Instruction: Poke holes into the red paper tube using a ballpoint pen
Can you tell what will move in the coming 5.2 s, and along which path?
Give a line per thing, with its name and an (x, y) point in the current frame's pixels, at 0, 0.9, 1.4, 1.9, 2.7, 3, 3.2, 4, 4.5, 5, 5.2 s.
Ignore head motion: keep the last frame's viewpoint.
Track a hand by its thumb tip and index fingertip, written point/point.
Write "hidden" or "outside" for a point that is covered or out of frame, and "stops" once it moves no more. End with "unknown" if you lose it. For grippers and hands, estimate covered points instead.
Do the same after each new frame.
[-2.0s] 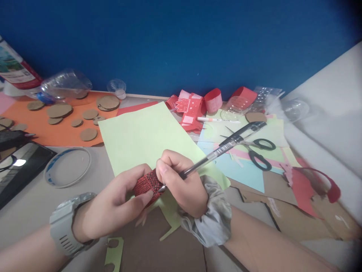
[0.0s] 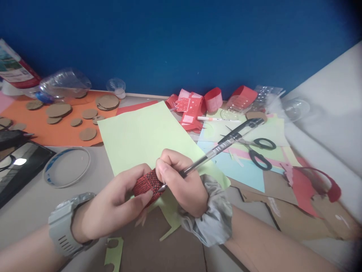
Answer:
black ballpoint pen: (211, 154) (212, 154) (212, 154) (212, 153) (220, 159) (218, 158) (217, 156) (214, 155) stops

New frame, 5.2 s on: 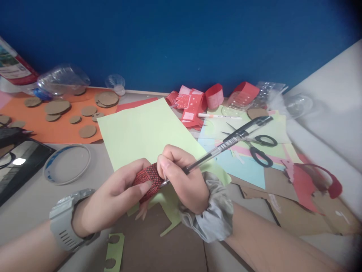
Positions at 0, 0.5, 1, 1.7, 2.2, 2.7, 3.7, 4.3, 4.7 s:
black ballpoint pen: (215, 152) (215, 152) (212, 152) (213, 151) (213, 151) (212, 151) (216, 151) (225, 157) (221, 157)
right hand: (157, 158)/(174, 175) (157, 160)/(173, 176) (156, 161)/(172, 176) (158, 159)/(172, 176) (157, 159)/(171, 177) (157, 159)/(171, 176) (158, 158)/(173, 176) (164, 157)/(177, 177) (166, 154)/(174, 177)

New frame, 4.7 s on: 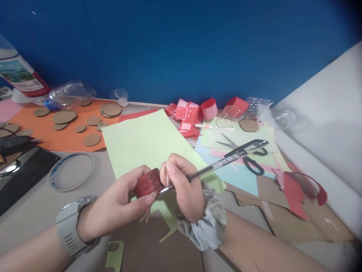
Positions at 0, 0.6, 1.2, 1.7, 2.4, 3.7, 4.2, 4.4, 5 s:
black ballpoint pen: (214, 166) (213, 166) (213, 165) (213, 164) (212, 163) (209, 162) (209, 162) (205, 161) (218, 175)

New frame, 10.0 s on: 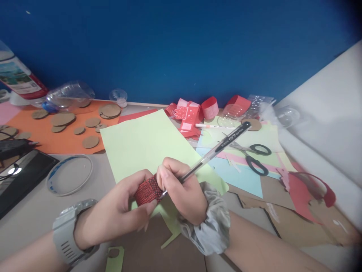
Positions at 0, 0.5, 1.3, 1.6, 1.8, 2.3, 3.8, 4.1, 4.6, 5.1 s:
left hand: (161, 205)/(152, 200) (159, 200)/(152, 200) (160, 202)/(152, 199) (160, 202)/(153, 200) (159, 197)/(153, 199) (159, 199)/(153, 199) (156, 197)/(152, 203) (160, 198)/(150, 206) stops
right hand: (157, 168)/(174, 185) (156, 168)/(173, 184) (157, 168)/(174, 185) (158, 167)/(173, 185) (158, 166)/(173, 185) (158, 166)/(172, 183) (160, 163)/(170, 183) (162, 161)/(170, 181) (157, 169)/(172, 185) (158, 164)/(170, 184)

